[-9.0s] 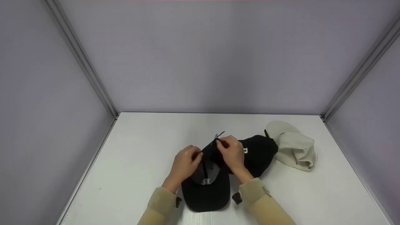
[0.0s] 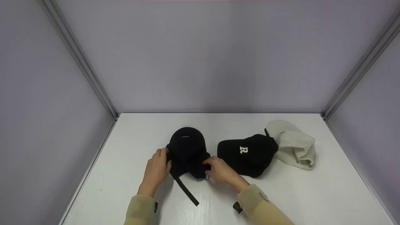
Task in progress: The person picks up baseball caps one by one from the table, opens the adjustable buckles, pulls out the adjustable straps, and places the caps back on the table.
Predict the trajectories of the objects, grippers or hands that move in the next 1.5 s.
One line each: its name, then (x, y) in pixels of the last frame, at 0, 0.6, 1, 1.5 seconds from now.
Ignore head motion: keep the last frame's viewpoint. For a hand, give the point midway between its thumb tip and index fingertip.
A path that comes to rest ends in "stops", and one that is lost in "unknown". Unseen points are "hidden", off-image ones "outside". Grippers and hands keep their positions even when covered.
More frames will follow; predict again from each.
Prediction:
black cap with small lettering: (188, 153) (188, 152) (183, 149) (174, 145)
left hand: (168, 156) (186, 157) (180, 153) (171, 149)
right hand: (204, 168) (201, 175) (196, 173) (188, 168)

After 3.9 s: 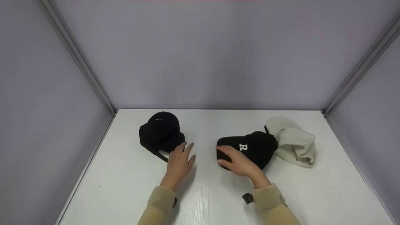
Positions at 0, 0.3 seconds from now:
left hand: (193, 149) (202, 152)
right hand: (217, 154) (230, 149)

